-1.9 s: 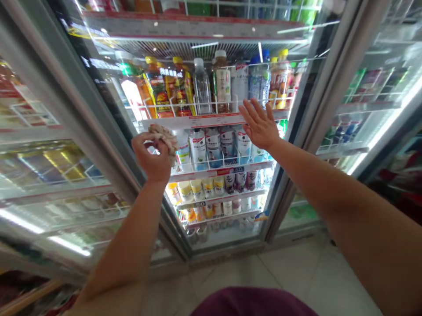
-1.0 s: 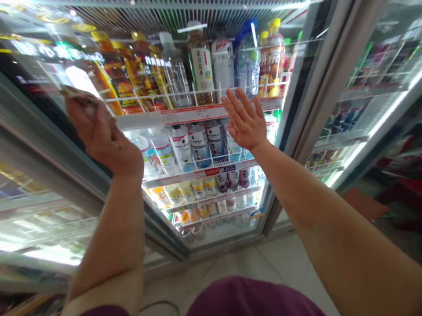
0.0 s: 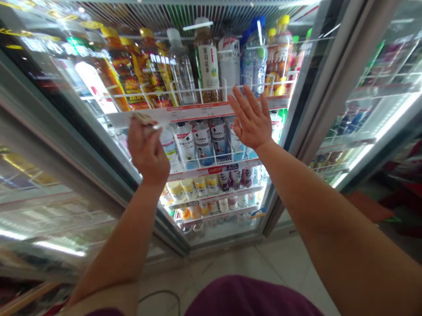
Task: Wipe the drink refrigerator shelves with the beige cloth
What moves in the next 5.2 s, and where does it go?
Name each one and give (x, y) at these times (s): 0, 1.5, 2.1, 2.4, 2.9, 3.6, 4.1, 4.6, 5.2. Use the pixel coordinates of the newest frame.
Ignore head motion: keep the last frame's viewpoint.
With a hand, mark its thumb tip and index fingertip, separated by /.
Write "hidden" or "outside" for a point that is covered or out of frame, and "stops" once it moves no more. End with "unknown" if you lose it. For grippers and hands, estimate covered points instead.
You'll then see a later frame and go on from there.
beige cloth: (145, 124) (167, 90) (176, 96) (182, 91) (170, 49) (219, 77) (195, 63) (125, 35) (132, 109)
left hand: (155, 136)/(157, 126) (175, 120)/(178, 98) (186, 124)/(193, 104) (190, 120)/(195, 104) (187, 99)/(189, 70) (211, 88)/(222, 75) (185, 90)/(205, 78) (144, 92)/(161, 71) (134, 121)/(146, 111)
right hand: (234, 120)/(226, 98) (238, 118)/(231, 99) (249, 113)/(252, 88) (253, 111)/(250, 88) (253, 112)/(246, 90) (250, 114)/(243, 93) stops

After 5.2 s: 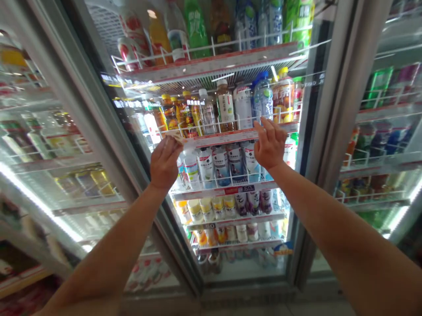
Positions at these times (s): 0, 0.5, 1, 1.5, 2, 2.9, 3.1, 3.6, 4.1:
beige cloth: (172, 140) (166, 127) (161, 114) (154, 100) (171, 90) (231, 132) (227, 130) (214, 144) (230, 139)
right hand: (258, 140)/(255, 123) (258, 140)/(254, 122) (257, 140)/(253, 123) (258, 140)/(254, 122) (259, 140)/(254, 122) (262, 137)/(256, 122) (244, 135)/(238, 116) (216, 151)/(211, 142) (230, 145)/(223, 138)

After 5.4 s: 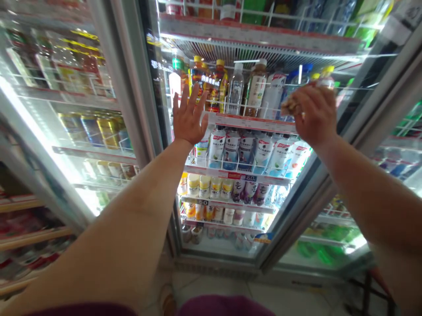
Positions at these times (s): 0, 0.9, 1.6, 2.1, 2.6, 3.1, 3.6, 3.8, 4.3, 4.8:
beige cloth: (295, 104) (320, 107) (285, 124) (295, 97) (291, 86) (262, 100) (247, 113) (250, 102) (250, 83) (245, 85)
right hand: (293, 112)/(288, 98) (313, 118)/(315, 100) (289, 124)/(283, 110) (292, 106)/(290, 88) (286, 99)/(286, 78) (265, 106)/(258, 87) (250, 115)/(241, 100) (251, 107)/(243, 92) (247, 93)/(241, 75) (243, 93)/(235, 78)

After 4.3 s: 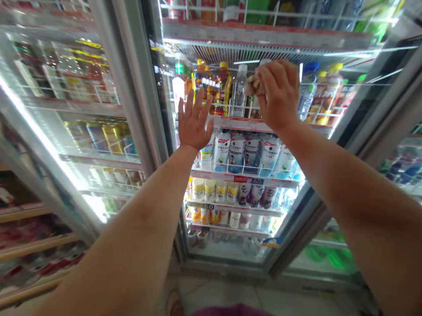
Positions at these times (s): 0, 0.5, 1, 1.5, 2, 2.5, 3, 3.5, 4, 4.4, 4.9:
beige cloth: (256, 84) (252, 87) (278, 71) (271, 85) (284, 97) (285, 131) (301, 135) (327, 135) (319, 146) (322, 139) (286, 142)
right hand: (254, 95)/(247, 77) (250, 95)/(241, 81) (277, 79)/(277, 53) (270, 94)/(263, 75) (286, 102)/(277, 90) (291, 130)/(283, 117) (302, 140)/(300, 125) (318, 142)/(320, 127) (319, 150)/(318, 137) (321, 144)/(323, 128) (295, 140)/(289, 125)

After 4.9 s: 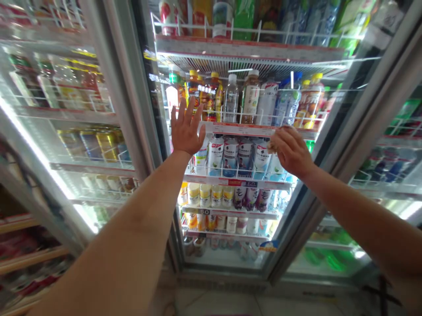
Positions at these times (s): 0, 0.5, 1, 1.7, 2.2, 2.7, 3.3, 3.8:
beige cloth: (274, 145) (252, 130) (234, 110) (245, 93) (230, 114) (247, 94) (234, 119) (233, 133)
right hand: (282, 143)/(276, 129) (255, 130)/(244, 120) (234, 118)/(223, 105) (244, 106)/(239, 83) (234, 121)/(224, 105) (247, 104)/(246, 77) (238, 124)/(225, 116) (239, 135)/(226, 129)

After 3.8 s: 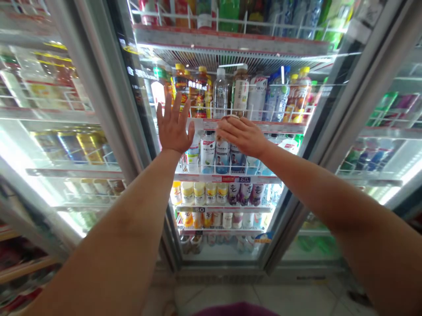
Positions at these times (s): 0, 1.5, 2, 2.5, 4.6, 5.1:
beige cloth: (223, 130) (256, 131) (261, 124) (256, 111) (227, 157) (230, 136)
left hand: (196, 123)/(191, 99) (193, 123)/(192, 99) (196, 124)/(189, 97) (197, 126)/(188, 96) (212, 159)/(223, 152) (229, 144)/(233, 133)
right hand: (229, 132)/(216, 126) (263, 132)/(255, 122) (268, 126)/(258, 117) (264, 110)/(253, 101) unknown

